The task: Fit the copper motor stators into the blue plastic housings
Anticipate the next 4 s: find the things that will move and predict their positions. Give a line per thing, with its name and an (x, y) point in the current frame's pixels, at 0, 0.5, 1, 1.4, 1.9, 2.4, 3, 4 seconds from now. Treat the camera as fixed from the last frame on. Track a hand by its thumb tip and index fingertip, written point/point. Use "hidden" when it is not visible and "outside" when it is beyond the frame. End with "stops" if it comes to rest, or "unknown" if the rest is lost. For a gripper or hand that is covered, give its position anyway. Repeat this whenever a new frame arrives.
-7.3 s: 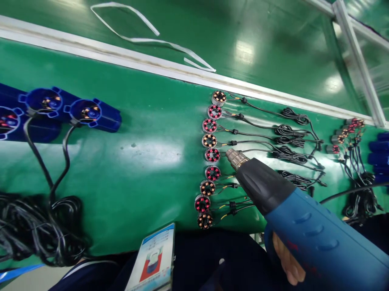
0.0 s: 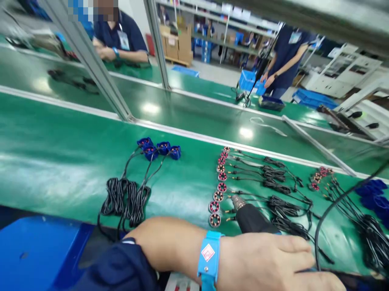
bunch of copper stators with black cables: (252, 184) (252, 184) (252, 184) (252, 184) (254, 190) (249, 189) (251, 189) (353, 217)
left hand: outside (301, 244)/(345, 245) (260, 173)/(269, 165) (231, 157)/(246, 143) (278, 173)/(276, 159) unknown

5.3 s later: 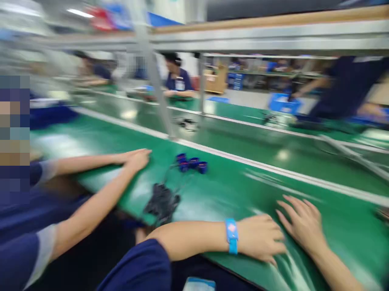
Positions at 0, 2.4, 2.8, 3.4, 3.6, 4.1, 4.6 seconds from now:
cluster of blue plastic housings: hidden hidden hidden (282, 186) (244, 178) (238, 176) (238, 176)
single blue plastic housing: hidden hidden hidden hidden hidden (247, 182) (255, 188)
left hand: (280, 275)/(278, 252) (270, 230)/(268, 221) (277, 238)/(275, 228) (283, 265)/(277, 247) (278, 264)/(270, 245) (253, 194)/(249, 194) (247, 180)/(245, 175)

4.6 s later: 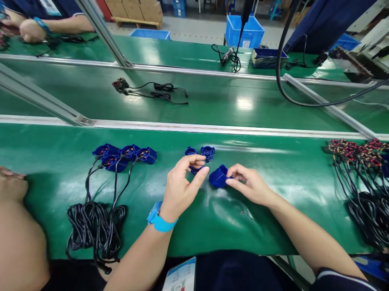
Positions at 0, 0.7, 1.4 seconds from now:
single blue plastic housing: (219, 176) (232, 184) (240, 187)
left hand: (206, 168)/(204, 159) (227, 191)/(226, 171) (226, 193)/(230, 184)
right hand: (226, 181)/(227, 180) (253, 184)/(246, 171) (297, 153)/(297, 150)

